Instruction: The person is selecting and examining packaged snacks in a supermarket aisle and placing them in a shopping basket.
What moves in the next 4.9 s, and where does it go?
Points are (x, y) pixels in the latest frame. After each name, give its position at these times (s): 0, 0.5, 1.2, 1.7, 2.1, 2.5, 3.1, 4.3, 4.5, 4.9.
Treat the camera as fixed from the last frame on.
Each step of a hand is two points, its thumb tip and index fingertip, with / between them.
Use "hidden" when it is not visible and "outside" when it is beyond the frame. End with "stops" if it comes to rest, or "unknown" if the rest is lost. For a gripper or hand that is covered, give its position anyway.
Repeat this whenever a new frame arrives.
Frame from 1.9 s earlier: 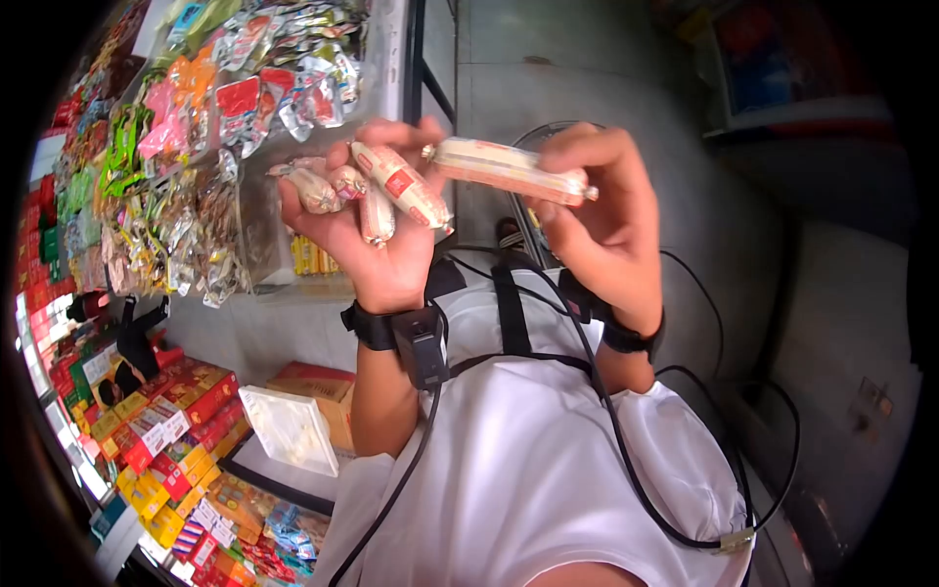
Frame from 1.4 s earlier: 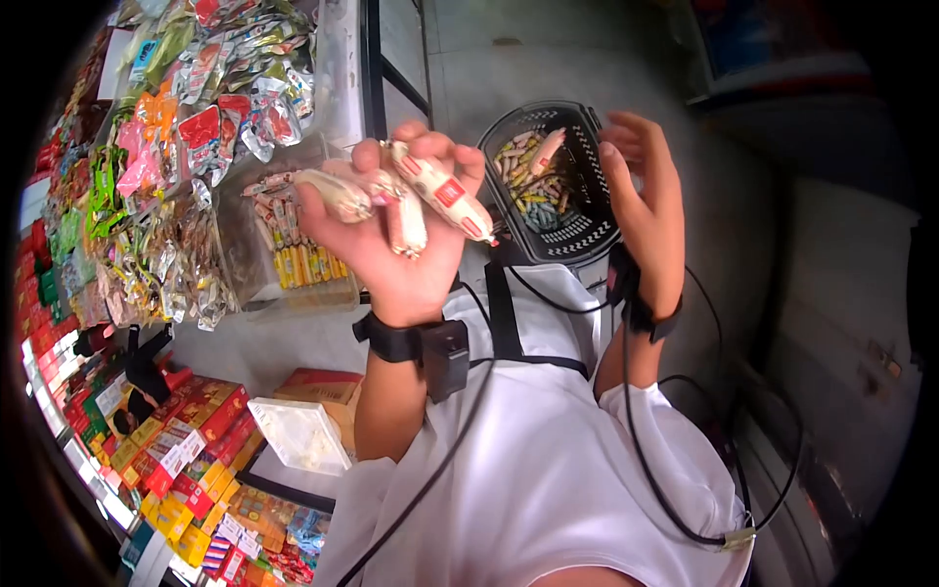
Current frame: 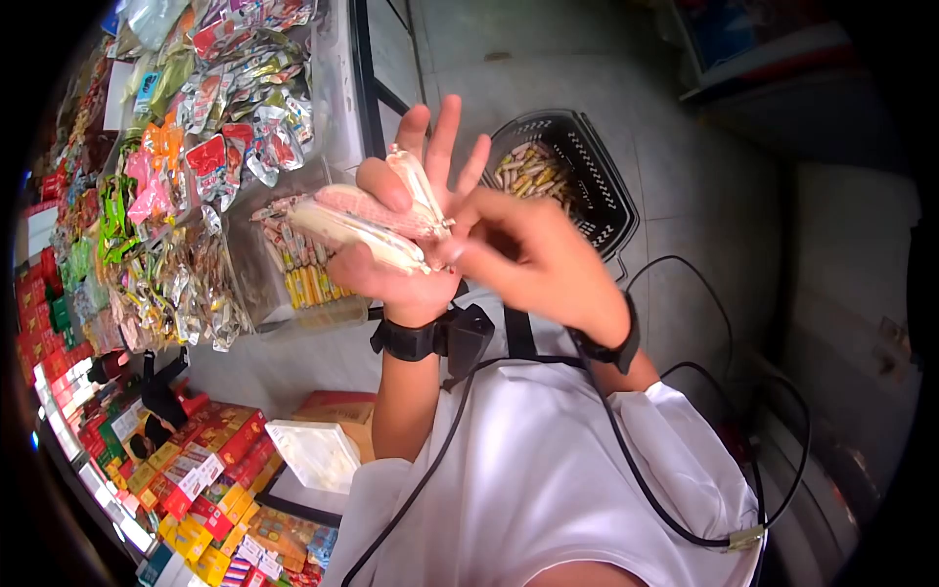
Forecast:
pink wrapped sausage: (418, 191) (524, 181) hidden hidden hidden hidden hidden hidden hidden hidden
pink wrapped sausage: (359, 236) (346, 246) (458, 216) (528, 172) hidden hidden hidden hidden hidden hidden
pink wrapped sausage: (374, 210) (372, 224) (383, 257) (375, 219) (484, 220) (485, 238) hidden hidden hidden hidden
pink wrapped sausage: hidden hidden hidden hidden hidden hidden hidden (247, 278) (249, 278) (432, 169)
pink wrapped sausage: hidden hidden hidden hidden hidden hidden hidden (243, 309) (236, 302) (251, 273)
left hand: (343, 249)/(394, 202) (343, 263)/(398, 228) (415, 233)/(429, 158) (405, 214)/(409, 185) (466, 243)/(454, 200) (486, 254)/(453, 202) (294, 260)/(302, 256) (245, 303)/(252, 280) (240, 302)/(241, 278) (242, 278)/(225, 226)
right hand: (457, 246)/(471, 240) (571, 177)/(597, 166) (520, 185)/(490, 253) (588, 154)/(564, 226) (548, 172)/(538, 169) (533, 234)/(522, 193) (514, 152)/(497, 138) (252, 278)/(249, 250) (259, 277)/(260, 247) (472, 120)/(502, 87)

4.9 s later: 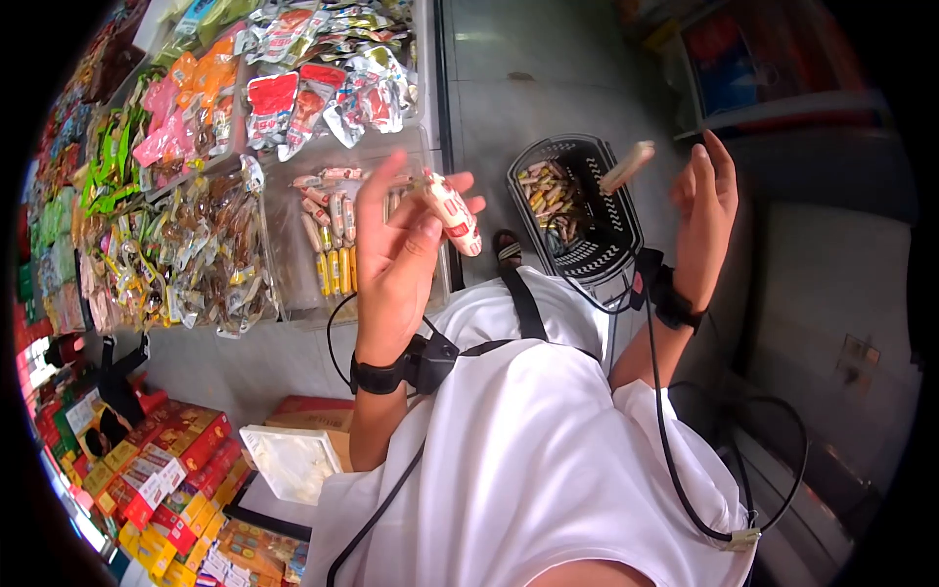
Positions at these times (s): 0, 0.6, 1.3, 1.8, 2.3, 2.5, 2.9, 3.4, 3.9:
pink wrapped sausage: hidden hidden hidden hidden (470, 219) (482, 235) (499, 239) (529, 233) hidden
pink wrapped sausage: hidden hidden hidden hidden (444, 202) (455, 216) (443, 221) (471, 211) (488, 201)
left hand: (437, 216)/(415, 149) (446, 232)/(397, 187) (346, 198)/(328, 180) (360, 218)/(344, 187) (472, 243)/(442, 159) (481, 263)/(453, 171) (470, 252)/(435, 172) (480, 232)/(465, 166) (477, 202)/(452, 173)
right hand: (692, 147)/(692, 129) (503, 249)/(506, 207) (662, 154)/(649, 163) (610, 151)/(599, 155) (499, 200)/(487, 170) (500, 211)/(494, 195) (522, 179)/(537, 218) (566, 187)/(575, 227) (530, 230)/(546, 191)

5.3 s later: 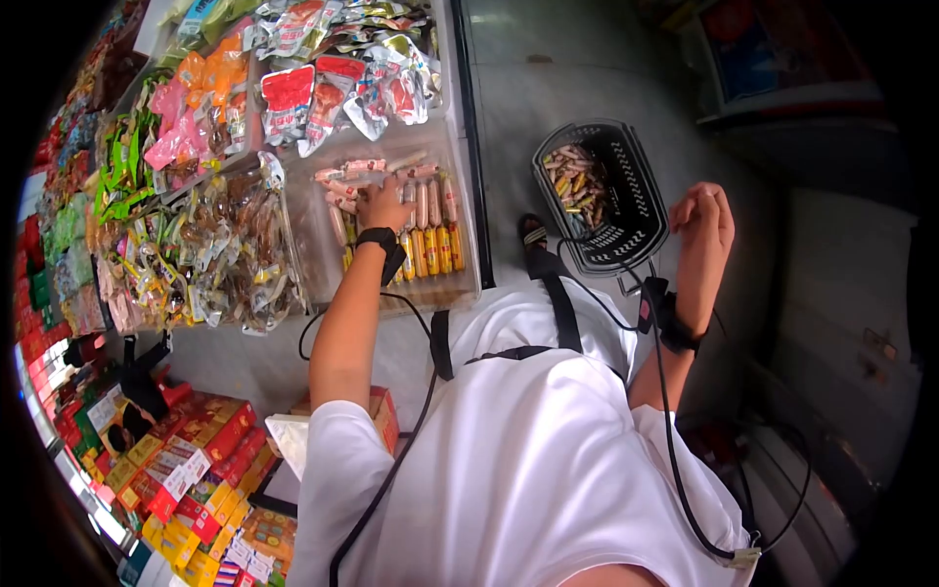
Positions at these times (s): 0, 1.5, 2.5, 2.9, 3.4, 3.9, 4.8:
yellow wrapped sausage: hidden hidden hidden (504, 233) (709, 194) hidden hidden
yellow wrapped sausage: hidden hidden hidden (537, 267) (552, 238) (599, 218) hidden
yellow wrapped sausage: hidden hidden hidden (513, 305) (505, 242) (566, 236) (583, 224)
yellow wrapped sausage: hidden hidden (401, 223) (481, 277) (507, 274) (566, 270) (541, 255)
left hand: (412, 204)/(390, 179) (421, 239)/(397, 231) (403, 204)/(399, 200) (487, 247)/(455, 194) (495, 246)/(457, 128) (557, 244)/(527, 123) (538, 214)/(503, 132)
right hand: (707, 185)/(690, 189) (708, 173)/(692, 177) (585, 149)/(572, 157) (552, 246)/(543, 215) (747, 190)/(732, 178) (629, 246)/(635, 218) (607, 257)/(618, 220)

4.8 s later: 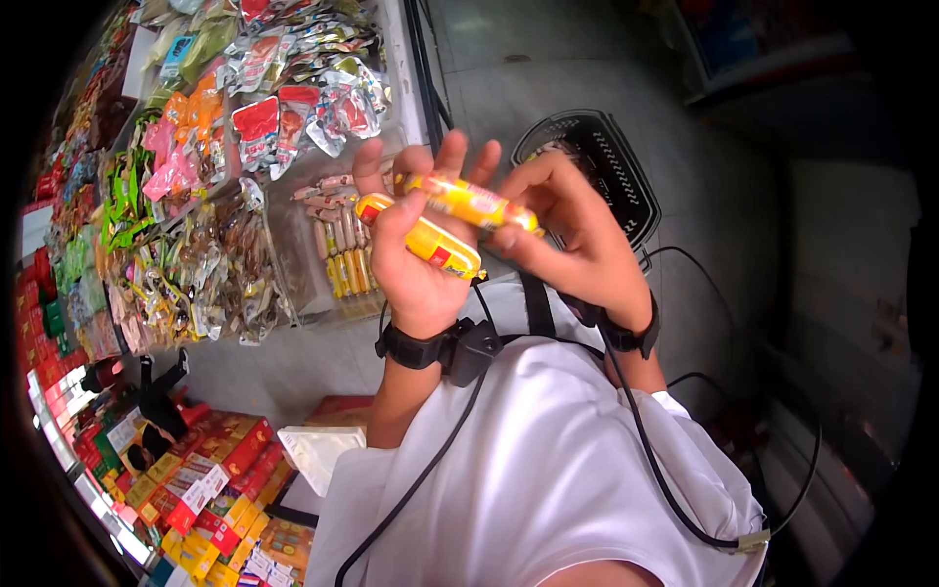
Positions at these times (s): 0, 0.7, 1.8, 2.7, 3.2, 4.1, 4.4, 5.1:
yellow wrapped sausage: (469, 203) (595, 167) hidden hidden hidden hidden hidden hidden
yellow wrapped sausage: (421, 238) (422, 244) (540, 173) hidden hidden hidden hidden hidden
bunch of yellow wrapped sausages: hidden hidden (359, 271) (359, 271) (354, 269) (371, 249) (463, 427) (499, 404)
left hand: (409, 199)/(372, 133) (379, 208)/(377, 114) (310, 283)/(319, 279) (414, 412)/(421, 405) (424, 408)/(432, 399) (283, 377)/(280, 360) (323, 342)/(319, 322) (340, 304)/(334, 265)
right hand: (499, 232)/(511, 193) (655, 162)/(617, 162) (647, 139)/(638, 151) (355, 269)/(329, 281) (356, 275)/(337, 282) (342, 310)/(328, 293) (474, 435)/(447, 424) (530, 408)/(508, 392)

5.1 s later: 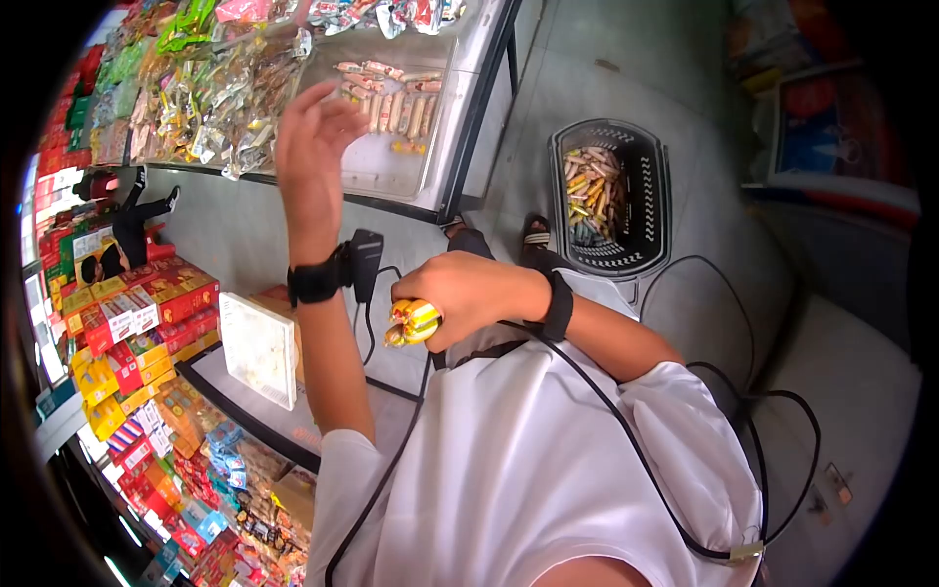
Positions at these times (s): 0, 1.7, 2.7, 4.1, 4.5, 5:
bunch of yellow wrapped sausages: (414, 321) (770, 256) (757, 247) (756, 260) (743, 233) hidden
left hand: (309, 112)/(326, 85) (673, 165)/(666, 109) (691, 185)/(681, 145) (608, 156)/(612, 137) (493, 181)/(501, 170) (421, 185)/(437, 184)
right hand: (438, 330)/(424, 300) (809, 267)/(793, 210) (793, 257)/(783, 215) (803, 259)/(786, 232) (791, 222)/(764, 197) (695, 117)/(734, 105)

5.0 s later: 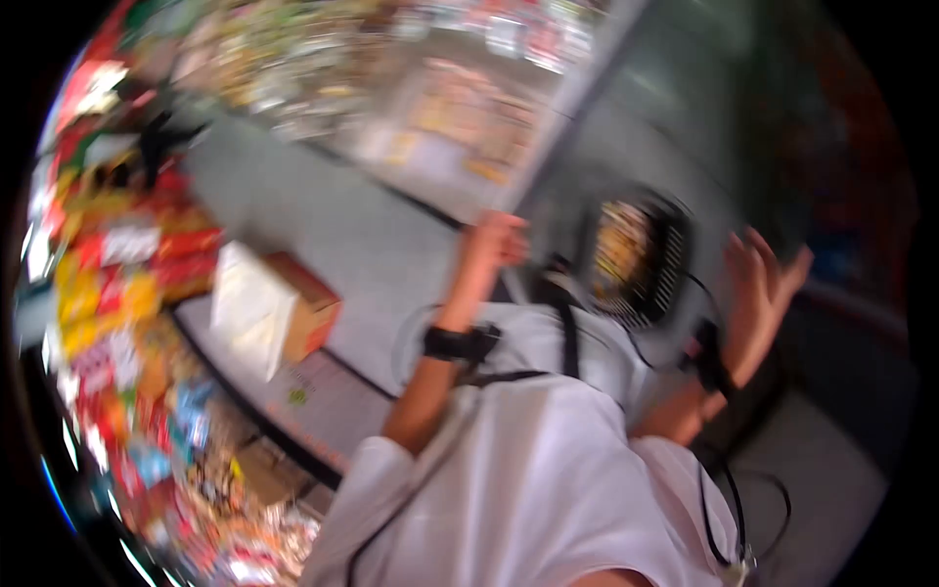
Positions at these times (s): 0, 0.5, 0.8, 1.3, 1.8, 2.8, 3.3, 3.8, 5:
bunch of pink wrapped sausages: (474, 127) (474, 127) (474, 127) (474, 127) (474, 127) (474, 127) (470, 137) (462, 139) (452, 151)
left hand: (506, 219)/(519, 222) (382, 146)/(406, 145) (347, 126)/(337, 98) (301, 209)/(322, 198) (297, 217)/(313, 209) (324, 274)/(335, 268) (324, 290)/(333, 284) (313, 292)/(319, 286) (286, 242)/(297, 231)
right hand: (765, 249)/(791, 240) (709, 137)/(687, 121) (512, 101)/(513, 60) (499, 79)/(482, 76) (479, 112)/(452, 88) (500, 134)/(447, 126) (498, 133)/(450, 127) (478, 131)/(457, 127) (463, 152)/(448, 138)

